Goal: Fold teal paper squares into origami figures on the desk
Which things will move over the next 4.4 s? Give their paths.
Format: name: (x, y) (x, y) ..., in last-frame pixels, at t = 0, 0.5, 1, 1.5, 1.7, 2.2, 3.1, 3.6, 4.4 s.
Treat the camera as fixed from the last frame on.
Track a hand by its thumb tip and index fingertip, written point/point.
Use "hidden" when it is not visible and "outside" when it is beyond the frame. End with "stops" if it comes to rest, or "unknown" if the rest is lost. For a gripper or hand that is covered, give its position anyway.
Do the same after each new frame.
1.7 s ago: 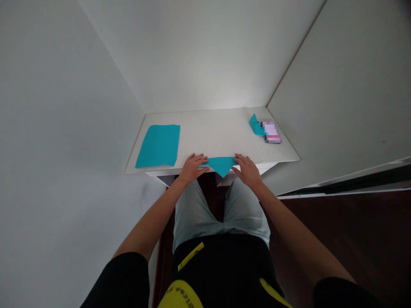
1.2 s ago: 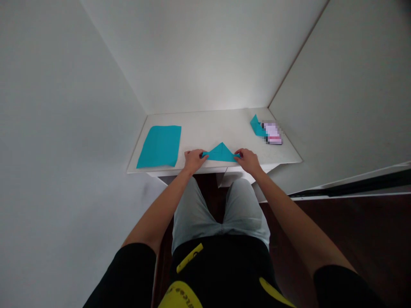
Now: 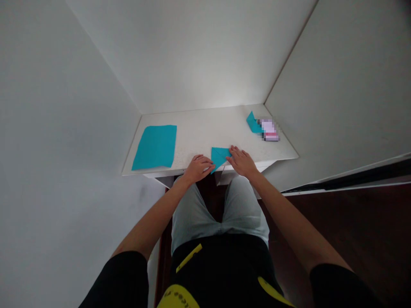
folded teal origami paper: (219, 157) (221, 152) (220, 150) (224, 156) (225, 155) (223, 147) (214, 156) (218, 155) (218, 155)
left hand: (213, 167)/(214, 168) (215, 161)/(218, 153) (214, 162)/(216, 152) (214, 165)/(215, 160) (212, 160)/(214, 159) (207, 152)/(210, 153) (204, 152)/(207, 148) (206, 154)/(206, 151) (211, 155)/(210, 151)
right hand: (227, 158)/(227, 149) (228, 154)/(229, 145) (229, 156)/(231, 144) (236, 164)/(238, 154) (235, 163)/(236, 156) (226, 146)/(232, 142) (221, 150)/(216, 142) (229, 152)/(225, 150) (229, 152)/(226, 152)

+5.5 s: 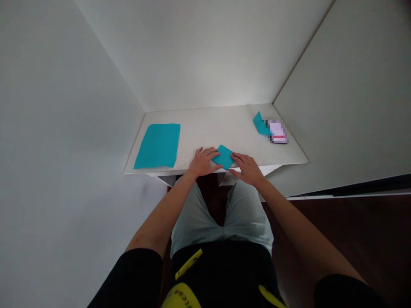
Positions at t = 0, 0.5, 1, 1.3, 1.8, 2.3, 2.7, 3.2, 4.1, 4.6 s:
folded teal origami paper: (223, 157) (226, 159) (226, 159) (224, 160) (225, 159) (228, 159) (223, 158) (222, 159) (225, 149) (225, 149)
left hand: (220, 165)/(221, 154) (218, 166)/(218, 159) (216, 157)/(218, 156) (215, 158)/(220, 153) (218, 161)/(222, 154) (219, 163)/(220, 163) (212, 156)/(214, 154) (214, 169)/(220, 159) (220, 155)/(217, 155) (221, 152)/(217, 151)
right hand: (229, 170)/(229, 156) (233, 167)/(231, 157) (236, 156)/(234, 152) (227, 158)/(224, 150) (229, 171)/(230, 151) (237, 162)/(235, 162) (233, 154)/(230, 153) (221, 166)/(218, 156) (241, 152)/(238, 146) (228, 153)/(226, 146)

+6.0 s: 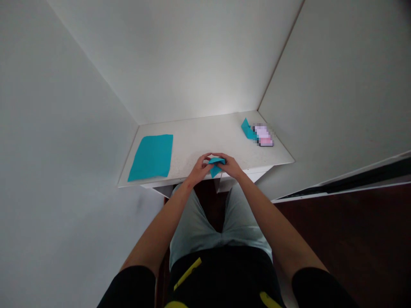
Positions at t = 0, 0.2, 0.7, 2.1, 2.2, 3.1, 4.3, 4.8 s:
folded teal origami paper: (216, 165) (213, 164) (214, 161) (212, 161) (212, 161) (215, 161) (218, 154) (216, 156)
left hand: (214, 165)/(212, 155) (210, 163)/(212, 154) (214, 163)/(211, 158) (210, 165)/(210, 154) (211, 166)/(208, 152) (207, 157)/(207, 159) (215, 168)/(211, 144) (215, 164)/(213, 154)
right hand: (215, 163)/(212, 155) (216, 164)/(215, 153) (221, 159)/(216, 157) (215, 163)/(213, 159) (215, 162)/(215, 155) (215, 153)/(217, 156) (228, 150)/(229, 150) (221, 156)/(225, 146)

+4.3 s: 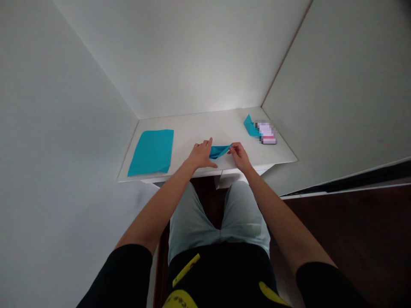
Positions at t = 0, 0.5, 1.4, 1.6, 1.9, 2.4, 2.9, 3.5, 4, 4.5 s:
folded teal origami paper: (219, 151) (217, 153) (215, 158) (214, 158) (215, 158) (220, 162) (252, 131) (245, 134) stops
teal paper sheet: (152, 152) (152, 152) (152, 152) (152, 152) (152, 152) (152, 152) (152, 152) (152, 152) (164, 158) (191, 156)
left hand: (216, 166)/(212, 141) (215, 161)/(214, 151) (209, 161)/(202, 149) (205, 162)/(201, 149) (204, 160)/(199, 149) (206, 161)/(198, 148) (206, 162)/(198, 149) (195, 159)/(185, 147) (171, 179)/(174, 173) (202, 165)/(205, 163)
right hand: (230, 148)/(230, 147) (222, 154)/(227, 143) (224, 160)/(221, 150) (226, 156)/(225, 148) (225, 158)/(226, 152) (233, 164)/(234, 163) (257, 137)/(255, 139) (223, 153)/(223, 148) (223, 152)/(226, 148) (218, 165)/(220, 145)

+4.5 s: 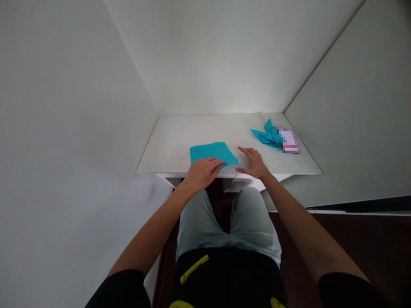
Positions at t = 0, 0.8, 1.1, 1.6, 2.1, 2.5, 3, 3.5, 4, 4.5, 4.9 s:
teal paper sheet: (212, 155) (216, 160) (215, 163) (226, 159) (217, 160) (217, 160) (218, 161) (218, 160) (214, 160) (217, 157) (217, 156)
right hand: (235, 168)/(238, 148) (240, 155)/(245, 143) (240, 156)/(237, 155) (242, 158)/(238, 157) (241, 154)/(239, 150) (230, 160)/(226, 154) (220, 151)/(223, 141) (220, 149)/(223, 140) (220, 173)/(220, 160) (226, 171)/(224, 164) (224, 167)/(221, 157)

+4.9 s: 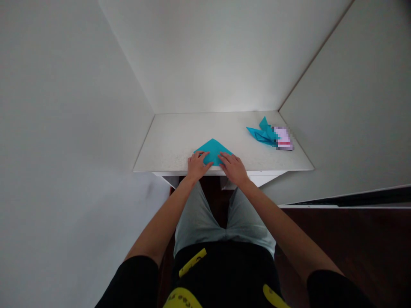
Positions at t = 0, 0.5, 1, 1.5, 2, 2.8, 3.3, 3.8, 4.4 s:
teal paper sheet: (213, 154) (215, 155) (221, 160) (226, 157) (225, 157) (225, 157) stops
left hand: (211, 161)/(208, 153) (213, 163)/(210, 155) (217, 177)/(218, 166) (222, 160)/(219, 153) (227, 166)/(222, 153) (224, 167)/(222, 153) (215, 162)/(224, 160) (224, 170)/(225, 159) (220, 164)/(223, 159)
right hand: (220, 165)/(217, 155) (229, 171)/(233, 155) (229, 167)/(228, 158) (233, 163)/(231, 155) (231, 167)/(231, 159) (237, 168)/(237, 156) (231, 175)/(228, 165) (228, 167)/(232, 155) (237, 160)/(234, 158)

